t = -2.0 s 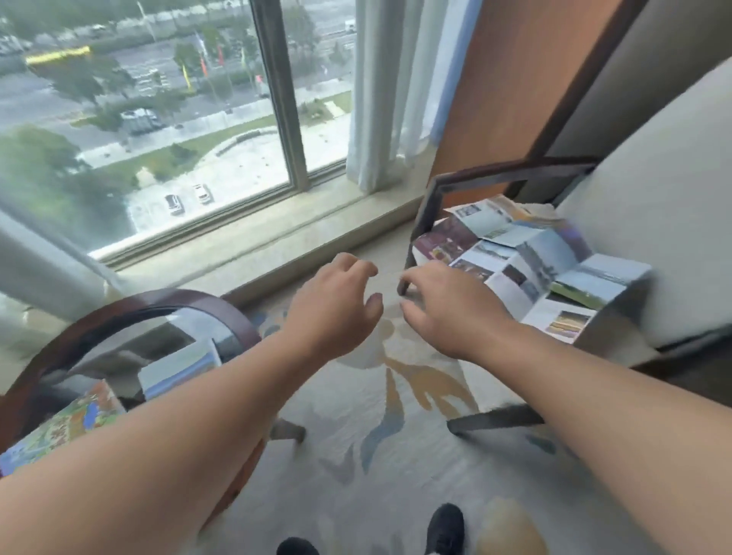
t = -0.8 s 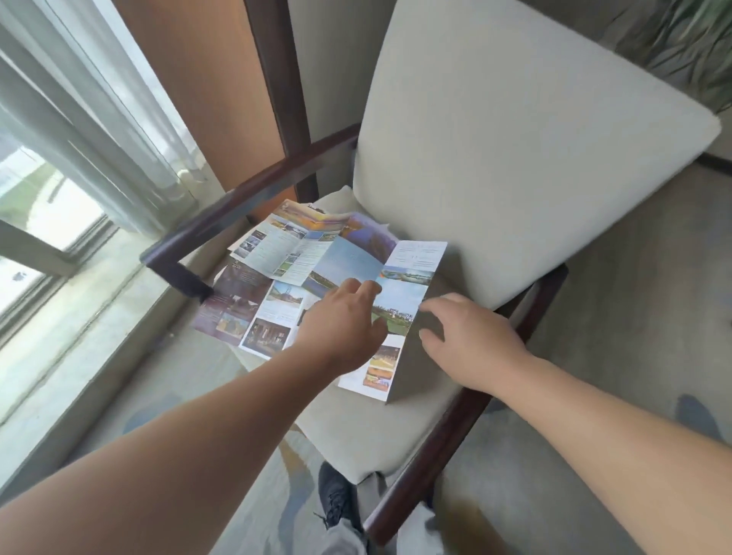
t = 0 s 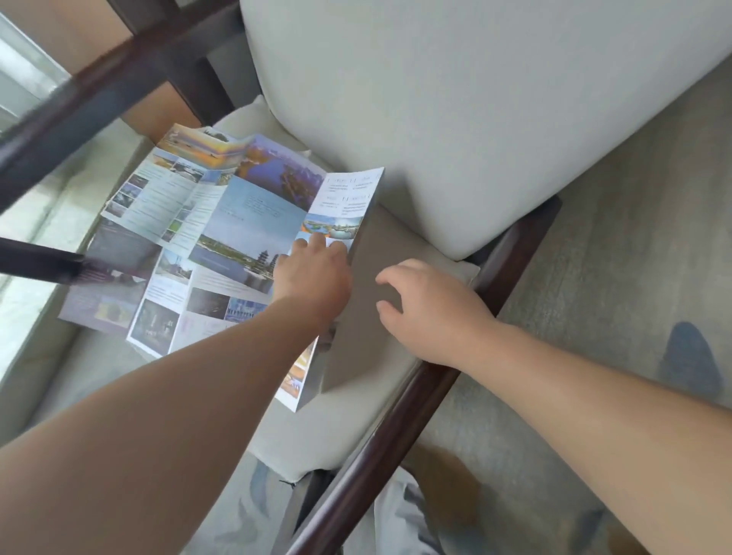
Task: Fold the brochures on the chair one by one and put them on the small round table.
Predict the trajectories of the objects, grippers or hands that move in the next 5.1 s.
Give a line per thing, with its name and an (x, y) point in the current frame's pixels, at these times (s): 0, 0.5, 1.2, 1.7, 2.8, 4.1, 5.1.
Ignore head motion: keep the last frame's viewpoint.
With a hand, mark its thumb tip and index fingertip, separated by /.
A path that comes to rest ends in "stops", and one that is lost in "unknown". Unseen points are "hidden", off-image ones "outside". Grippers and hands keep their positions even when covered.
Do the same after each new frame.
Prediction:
green brochure with landscape cover: (254, 227) (261, 97) hidden hidden hidden outside outside
left hand: (341, 255)/(331, 253) (162, 105)/(162, 156) unknown
right hand: (378, 295)/(377, 275) (357, 184)/(365, 151) unknown

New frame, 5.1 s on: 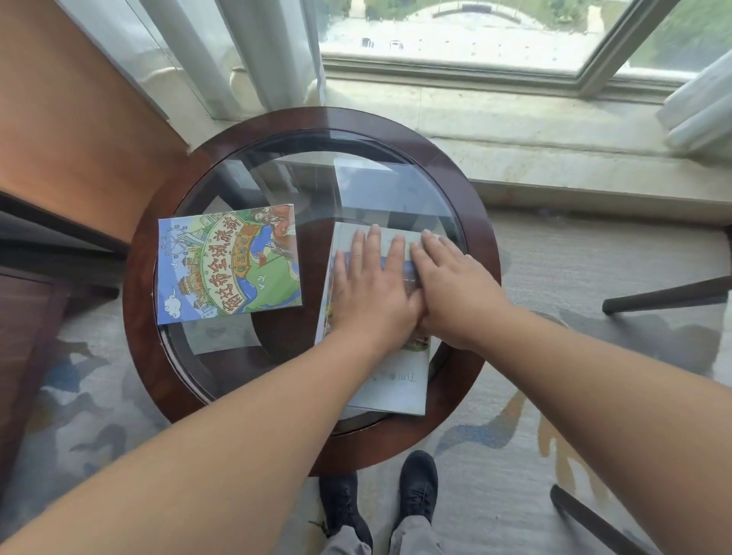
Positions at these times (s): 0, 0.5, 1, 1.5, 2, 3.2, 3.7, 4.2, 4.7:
green brochure with landscape cover: (380, 320) (376, 312) (380, 316) (381, 300) (381, 300) hidden hidden hidden hidden
left hand: (418, 280)/(394, 230) (431, 360)/(394, 290) (432, 377)/(400, 301) (511, 406)/(513, 339) outside outside outside unknown
right hand: (414, 310)/(414, 235) (412, 319)/(416, 235) (410, 309)/(416, 240) (572, 427)/(580, 354) unknown

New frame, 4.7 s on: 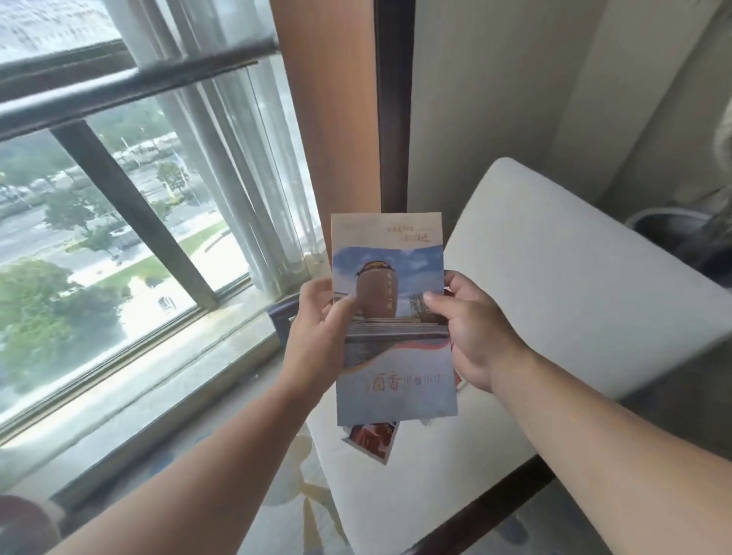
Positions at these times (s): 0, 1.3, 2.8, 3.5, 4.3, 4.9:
brochure with brown wine jar cover: (392, 318) outside outside outside outside outside
left hand: (355, 294)/(349, 286) outside outside outside outside outside
right hand: (424, 294)/(416, 285) outside outside outside outside outside

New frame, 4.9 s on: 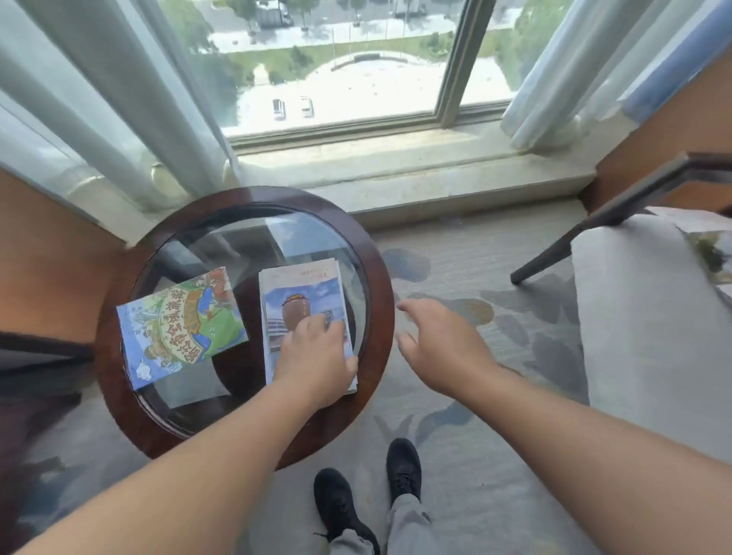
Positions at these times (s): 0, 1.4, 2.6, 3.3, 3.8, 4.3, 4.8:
brochure with red monument cover: (707, 249) (707, 249) outside outside outside outside (418, 175)
left hand: (354, 352)/(340, 324) outside outside outside outside outside (367, 89)/(367, 59)
right hand: (397, 327)/(395, 303) outside outside outside outside outside (524, 93)/(523, 107)

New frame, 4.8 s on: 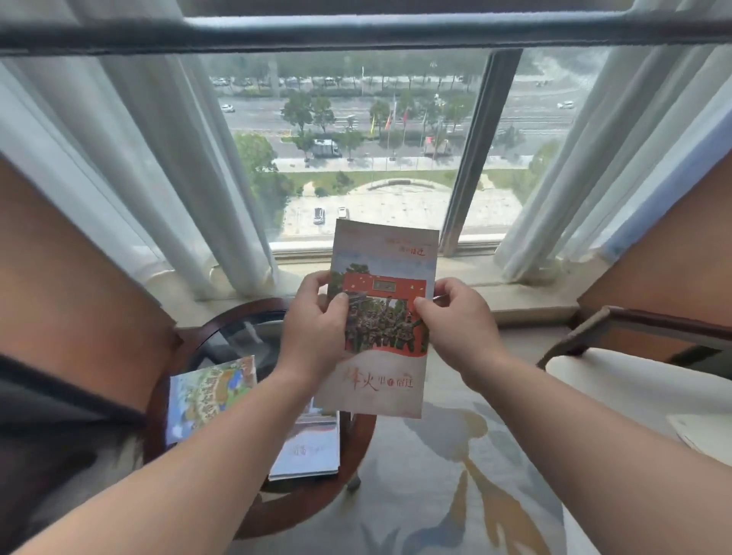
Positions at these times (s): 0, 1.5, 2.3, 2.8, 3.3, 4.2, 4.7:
brochure with red monument cover: (379, 318) (308, 414) (304, 412) (304, 412) hidden hidden hidden
cream brochure with food illustrations: (703, 437) (703, 437) (703, 437) (703, 437) (703, 437) (703, 437) (699, 465)
left hand: (343, 290)/(345, 277) (327, 383)/(308, 359) (332, 435)/(316, 404) (495, 425)/(482, 391) (691, 453)/(675, 415) outside outside
right hand: (417, 295)/(417, 301) (329, 408)/(324, 357) (341, 409)/(344, 360) (504, 437)/(514, 394) outside outside outside

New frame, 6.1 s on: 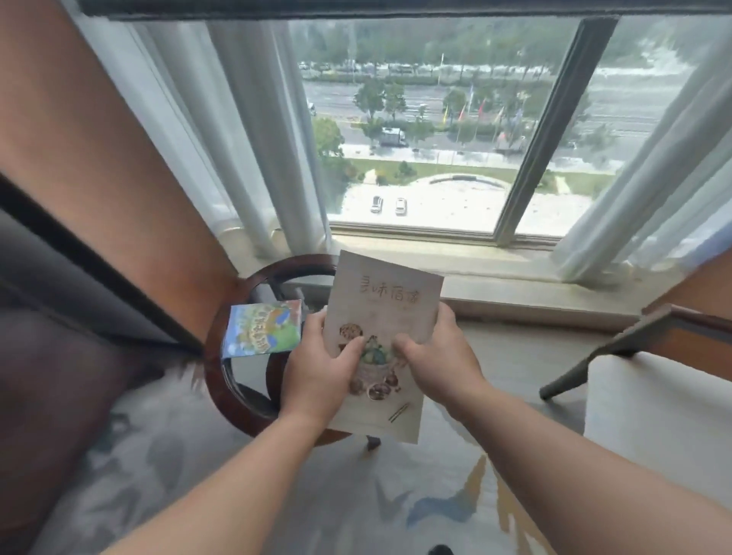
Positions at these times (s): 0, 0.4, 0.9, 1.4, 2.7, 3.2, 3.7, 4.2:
cream brochure with food illustrations: (377, 346) (343, 332) (341, 363) (343, 364) (345, 370) (345, 367) stops
colorful cartoon tourist map: (264, 327) (264, 327) (264, 327) (264, 327) (264, 327) (262, 328) (265, 337) (283, 316)
left hand: (363, 335)/(345, 319) (327, 317)/(310, 306) (330, 345)/(306, 335) (333, 343)/(304, 330) (344, 413)/(352, 372) (298, 342)/(291, 321) (293, 355)/(290, 327) (290, 344)/(303, 324)
right hand: (397, 336)/(418, 308) (356, 314)/(375, 296) (354, 345)/(372, 305) (352, 348)/(368, 311) (336, 344)/(344, 316) (327, 339)/(334, 308) (317, 365)/(322, 339) (340, 313)/(352, 321)

